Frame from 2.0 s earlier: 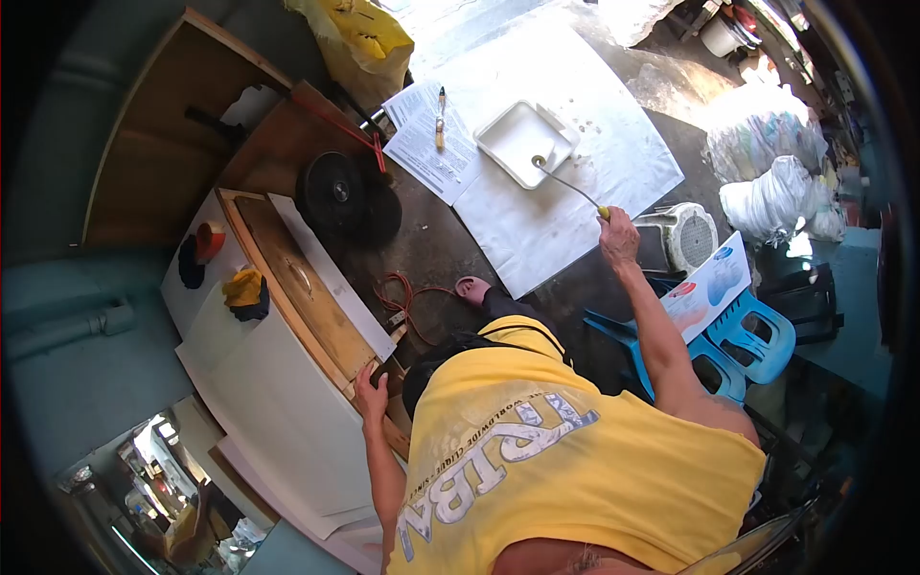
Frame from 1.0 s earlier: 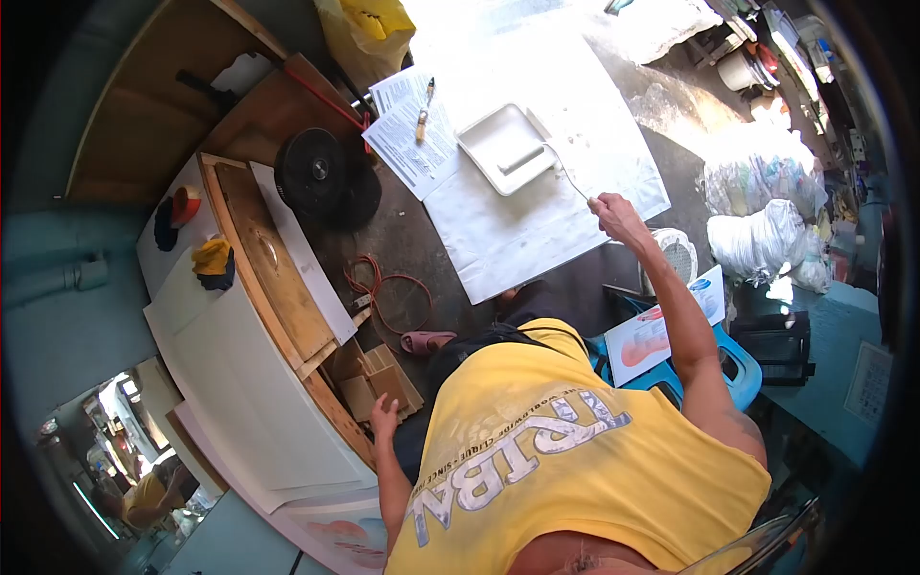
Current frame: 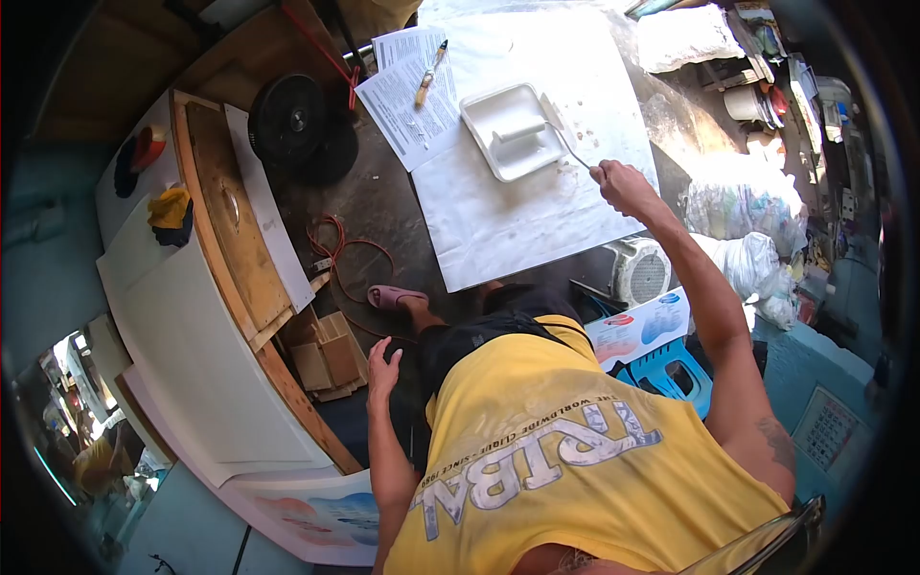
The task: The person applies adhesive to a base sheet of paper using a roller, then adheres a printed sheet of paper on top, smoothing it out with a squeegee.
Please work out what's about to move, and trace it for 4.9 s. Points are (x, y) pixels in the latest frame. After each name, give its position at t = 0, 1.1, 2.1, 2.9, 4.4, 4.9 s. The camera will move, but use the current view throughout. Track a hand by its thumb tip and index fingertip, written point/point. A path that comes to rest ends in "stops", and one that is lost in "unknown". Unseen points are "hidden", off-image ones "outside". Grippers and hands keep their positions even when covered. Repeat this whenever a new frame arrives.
small paint roller with yellow handle: (562, 141) (563, 150) (562, 168) (584, 137) (555, 166) (545, 168)
left hand: (399, 351)/(389, 337) (395, 345)/(385, 330) (400, 350)/(389, 336) (403, 353)/(392, 339) (393, 355)/(382, 341) (398, 384)/(384, 372)
right hand: (596, 167)/(605, 184) (597, 175)/(608, 186) (603, 207)/(614, 199) (611, 208)/(610, 201) (607, 208)/(591, 219) (586, 203)/(569, 223)

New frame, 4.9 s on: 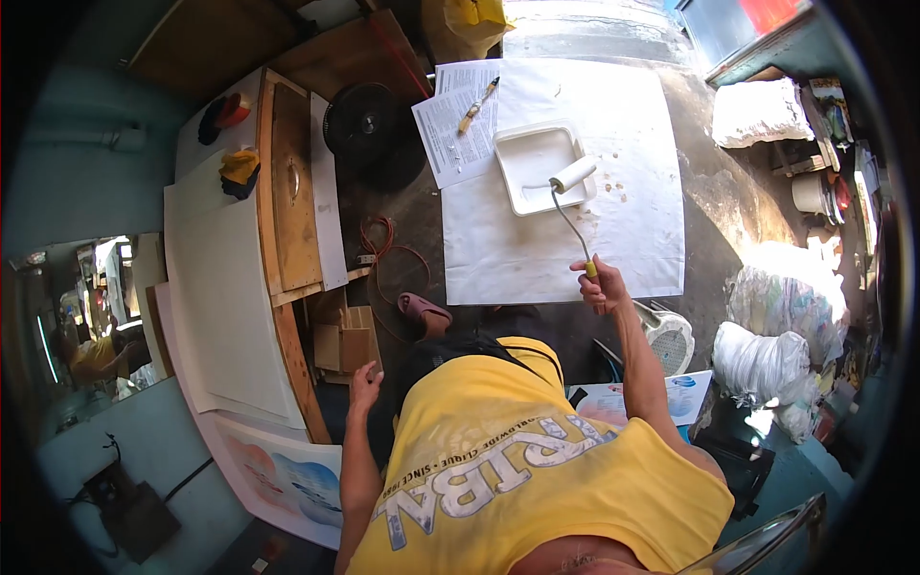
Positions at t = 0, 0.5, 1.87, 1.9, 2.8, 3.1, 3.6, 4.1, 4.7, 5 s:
small paint roller with yellow handle: (561, 210) (585, 205) (232, 280) (229, 283) (235, 290) (217, 286) (229, 284) (201, 262) (212, 263) (210, 257)
left hand: (382, 374)/(374, 360) (383, 390)/(375, 377) (256, 388)/(241, 385) (254, 387)/(238, 384) (252, 378)/(238, 378) (253, 378)/(240, 378) (255, 377)/(240, 377) (251, 373)/(238, 375) (260, 374)/(244, 376) (260, 368)/(237, 366)
right hand: (595, 252)/(571, 268) (589, 256)/(569, 270) (266, 302)/(274, 295) (258, 302)/(265, 295) (251, 300)/(258, 295) (234, 293)/(242, 287) (242, 290)/(247, 287) (217, 270)/(224, 266) (229, 273)/(239, 267) (230, 269)/(240, 266)

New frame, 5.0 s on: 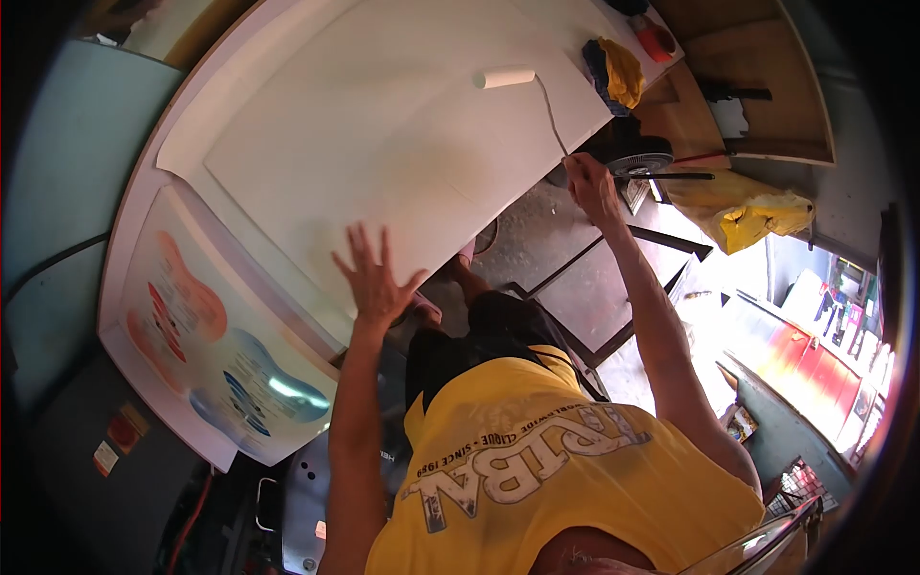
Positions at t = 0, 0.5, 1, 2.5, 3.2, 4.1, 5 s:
small paint roller with yellow handle: (545, 92) (532, 92) (527, 77) (548, 66) (572, 50) (625, 103) (610, 100)
left hand: (425, 267)/(384, 224) (438, 273)/(403, 231) (439, 270)/(405, 227) stops
right hand: (569, 160)/(567, 168) (562, 162)/(558, 165) (565, 126)/(566, 131) (583, 114)/(591, 119) (614, 97)/(620, 101) (663, 164)/(663, 161) (645, 150)/(647, 151)

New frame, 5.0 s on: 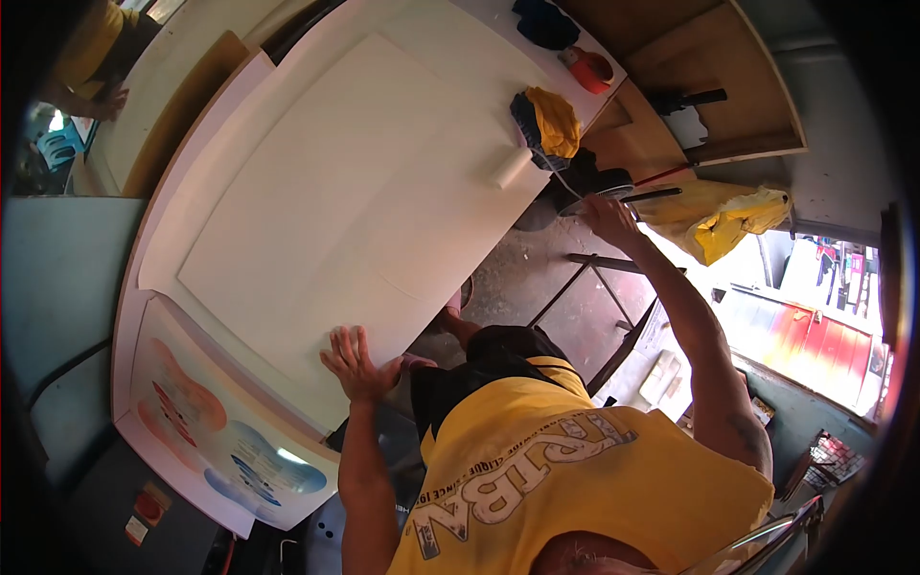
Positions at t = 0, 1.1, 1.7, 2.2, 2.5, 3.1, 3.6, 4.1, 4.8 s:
small paint roller with yellow handle: (543, 158) (553, 42) (408, 213) (370, 250) (438, 303) (433, 247) (474, 249) (395, 297) (430, 355)
left hand: (400, 357)/(359, 329) (402, 357)/(362, 328) (399, 360)/(358, 331) (343, 374)/(313, 345) (305, 392)/(275, 352) (306, 390)/(273, 351) unknown
right hand: (587, 204)/(589, 204) (570, 108)/(578, 99) (464, 270)/(465, 268) (416, 298)/(425, 296) (478, 355)/(480, 348) (478, 298)/(479, 292) (519, 305)/(518, 299) (445, 354)/(453, 348) (471, 401)/(476, 395)

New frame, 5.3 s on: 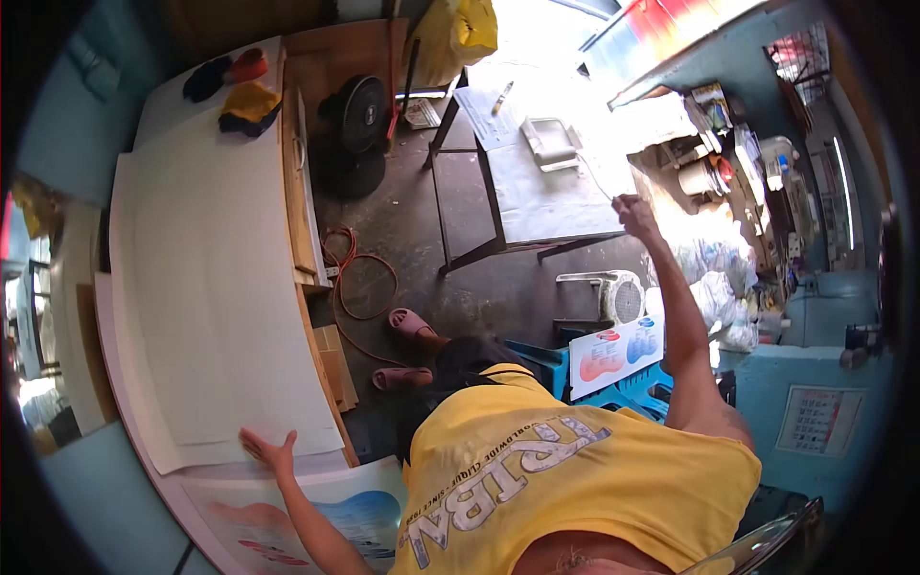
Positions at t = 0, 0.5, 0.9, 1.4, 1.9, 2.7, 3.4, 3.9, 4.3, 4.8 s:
small paint roller with yellow handle: (586, 165) (588, 153) (592, 146) (586, 160) (579, 162) (317, 272) (296, 371) (231, 389) (304, 375) (234, 418)
left hand: (291, 434)/(239, 427) (290, 436)/(238, 421) (291, 436)/(238, 421) (291, 436)/(238, 423) (291, 435)/(238, 425) (276, 434)/(235, 432) (257, 456)/(242, 440) (259, 455)/(243, 439) (257, 457)/(242, 439) (253, 462)/(233, 441)
right hand: (612, 198)/(613, 208) (617, 163)/(624, 174) (621, 161)/(624, 172) (609, 186)/(603, 196) (585, 195)/(580, 195) (388, 311)/(386, 307) (344, 373)/(352, 365) (265, 388)/(274, 378) (354, 377)/(358, 369) (273, 419)/(280, 410)

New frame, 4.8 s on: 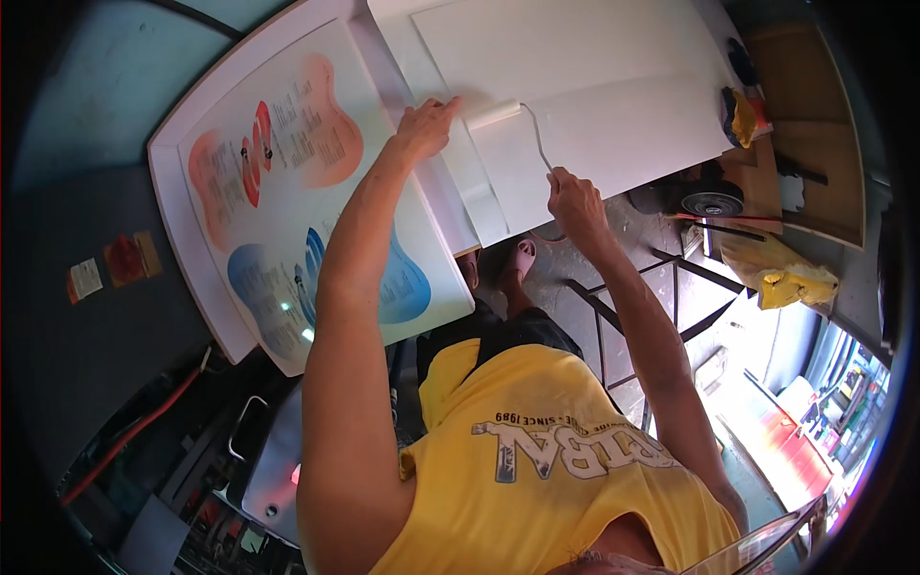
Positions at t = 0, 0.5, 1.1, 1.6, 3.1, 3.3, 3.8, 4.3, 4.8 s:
small paint roller with yellow handle: (533, 119) (536, 135) (575, 248) (556, 148) (625, 147) (612, 103) (653, 214) (738, 165) (729, 130)
left hand: (433, 128)/(455, 99) (435, 127)/(455, 101) (439, 126)/(455, 101) (448, 129)/(461, 100) (440, 131)/(462, 105) (439, 130)/(462, 103) (442, 129)/(462, 103) (449, 110)/(467, 83) (451, 112)/(470, 79)
right hand: (551, 177)/(556, 184) (553, 196)/(560, 199) (592, 313)/(597, 302) (573, 215)/(577, 211) (641, 216)/(642, 218) (627, 156)/(629, 155) (656, 277)/(657, 271) (770, 204)/(771, 204) (765, 144)/(768, 145)

